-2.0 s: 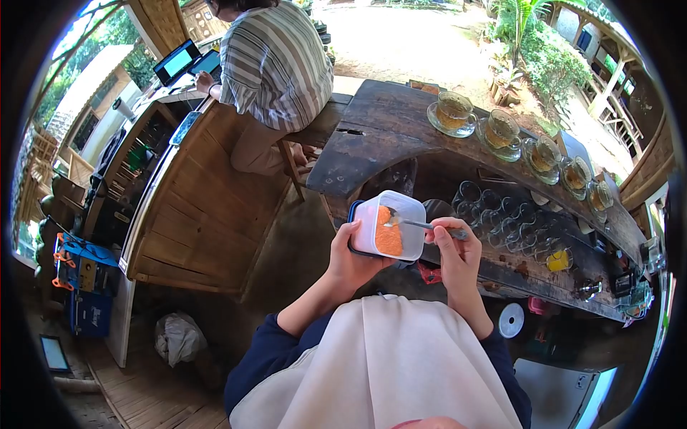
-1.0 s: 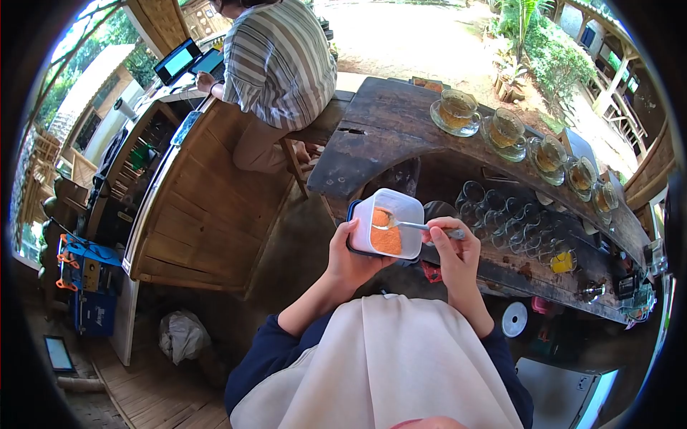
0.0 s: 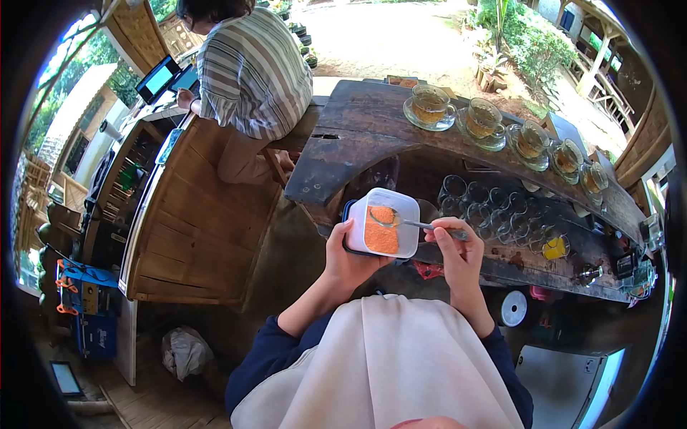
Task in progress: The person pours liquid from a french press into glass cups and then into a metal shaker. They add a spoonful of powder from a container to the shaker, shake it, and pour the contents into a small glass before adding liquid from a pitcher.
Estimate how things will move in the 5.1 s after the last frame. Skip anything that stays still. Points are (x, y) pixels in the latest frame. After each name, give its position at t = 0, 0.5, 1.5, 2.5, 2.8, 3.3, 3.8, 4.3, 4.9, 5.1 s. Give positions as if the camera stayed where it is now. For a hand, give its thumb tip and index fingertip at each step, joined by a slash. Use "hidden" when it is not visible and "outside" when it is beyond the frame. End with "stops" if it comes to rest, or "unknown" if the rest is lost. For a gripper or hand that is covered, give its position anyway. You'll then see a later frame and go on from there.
clear plastic container of orange powder: (384, 224) (367, 223) (355, 251) (366, 253) (368, 253) (328, 184) (306, 176) (309, 171) stops
blue square lid: (348, 225) (332, 232) hidden (343, 254) (347, 254) (319, 158) (297, 154) stops
metal spoon: (416, 224) (440, 227) (396, 195) (382, 203) (382, 204) (353, 129) (325, 134) (347, 137) (374, 203) (382, 204)
left hand: (348, 218)/(383, 209) (329, 222)/(361, 211) (316, 236)/(361, 224) (346, 301)/(369, 240) (345, 304)/(373, 240) (299, 199)/(284, 175) (286, 184)/(280, 172) (285, 204)/(278, 196) (360, 234)/(370, 252) (359, 229)/(365, 241)
right hand: (437, 232)/(434, 224) (459, 240)/(458, 233) (368, 302)/(389, 227) (365, 291)/(377, 222) (364, 290)/(379, 219) (335, 202)/(354, 139) (306, 187)/(323, 140) (329, 193)/(340, 141) (374, 250)/(362, 212) (383, 246)/(368, 211)

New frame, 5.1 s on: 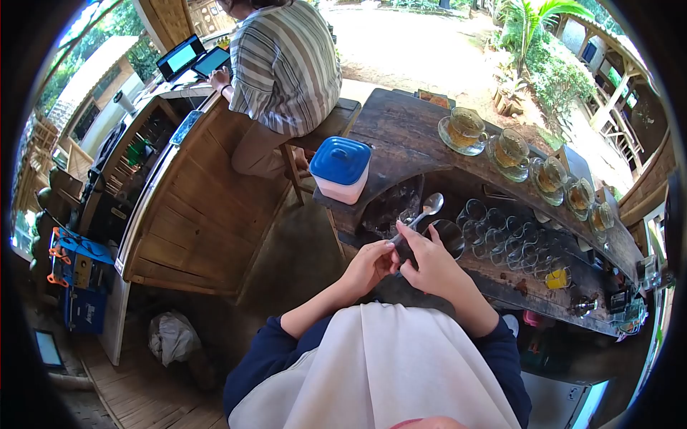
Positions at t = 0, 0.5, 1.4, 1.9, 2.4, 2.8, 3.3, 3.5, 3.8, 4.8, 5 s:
metal spoon: (415, 222) (392, 221) hidden hidden hidden hidden hidden hidden hidden hidden hidden
metal shaker cup: (445, 238) (445, 238) (445, 243) (476, 276) (515, 279) (512, 278) (532, 285) (556, 294) (573, 304) (585, 309) (586, 309)
left hand: (390, 243)/(394, 256) (386, 225)/(391, 232) (411, 260)/(409, 250) (453, 295)/(457, 264) (488, 295)/(492, 271) (487, 295)/(492, 273) (512, 303)/(511, 285) (536, 314)/(536, 295) (553, 320)/(557, 304) (566, 320)/(573, 302) (569, 321)/(574, 303)
right hand: (410, 263)/(401, 226) (441, 255)/(453, 215) (430, 270)/(459, 220) (469, 296)/(504, 253) (507, 297)/(540, 265) (509, 299)/(536, 266) (537, 308)/(556, 271) (558, 318)/(575, 284) (574, 324)/(589, 294) (586, 324)/(602, 298) (586, 324)/(603, 298)

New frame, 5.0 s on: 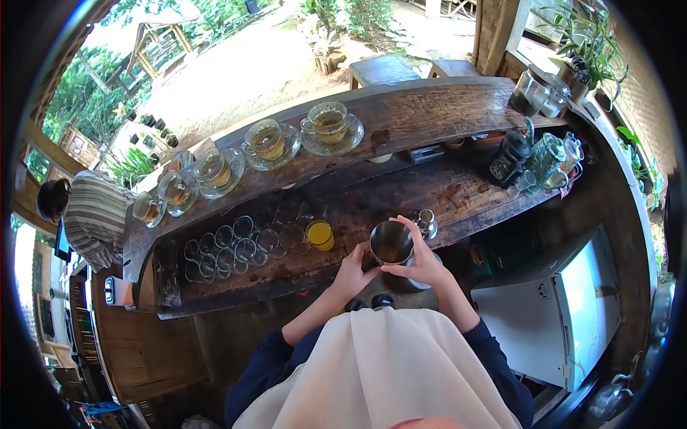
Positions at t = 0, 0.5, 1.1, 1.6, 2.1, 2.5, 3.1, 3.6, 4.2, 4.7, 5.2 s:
metal shaker cup: (391, 243) (390, 246) (417, 248) (462, 230) (483, 214) (506, 200) (508, 185) stops
small clear measuring cup: (523, 183) (523, 183) (523, 183) (523, 183) (523, 183) (523, 183) (523, 183) (525, 184) (531, 215) (521, 214) (522, 213)
left hand: (381, 269)/(373, 244) (381, 270)/(374, 240) (404, 271)/(393, 243) (442, 255)/(429, 236) (462, 239)/(450, 219) (487, 225)/(476, 204) (500, 209)/(488, 192) (492, 215)/(485, 203) (527, 226)/(532, 208) (523, 219)/(526, 208) (522, 220)/(523, 209)
right hand: (386, 271)/(399, 217) (385, 272)/(398, 220) (413, 275)/(419, 221) (459, 258)/(457, 207) (481, 239)/(478, 192) (502, 225)/(501, 180) (532, 197)/(537, 185) (525, 193)/(527, 183) (535, 224)/(540, 209) (549, 193)/(553, 182) (561, 167)/(552, 160)

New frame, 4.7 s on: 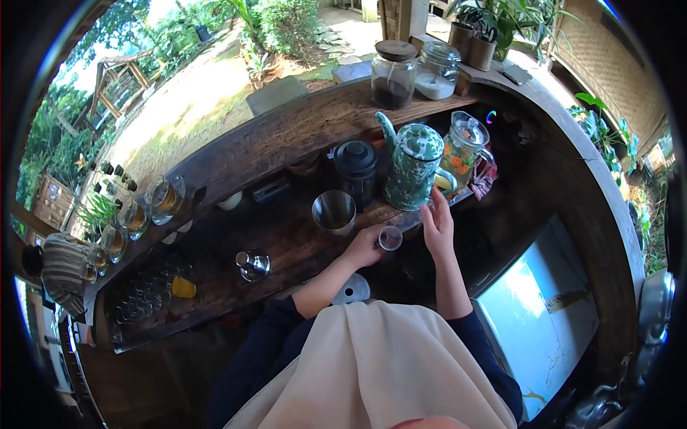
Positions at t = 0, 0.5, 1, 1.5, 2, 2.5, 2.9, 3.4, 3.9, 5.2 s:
green and white marbled teapot: (412, 165) (413, 165) (413, 165) (430, 192) (451, 242) (448, 252) (450, 250) (450, 249) (451, 245) (453, 243)
right hand: (422, 206)/(431, 188) (443, 164)/(439, 156) (449, 156)/(442, 149) (471, 184)/(467, 181) (503, 225)/(490, 224) (488, 231)/(487, 230) (482, 229)/(491, 226) (481, 225)/(492, 221) (479, 220)/(492, 218) (480, 217)/(492, 216)

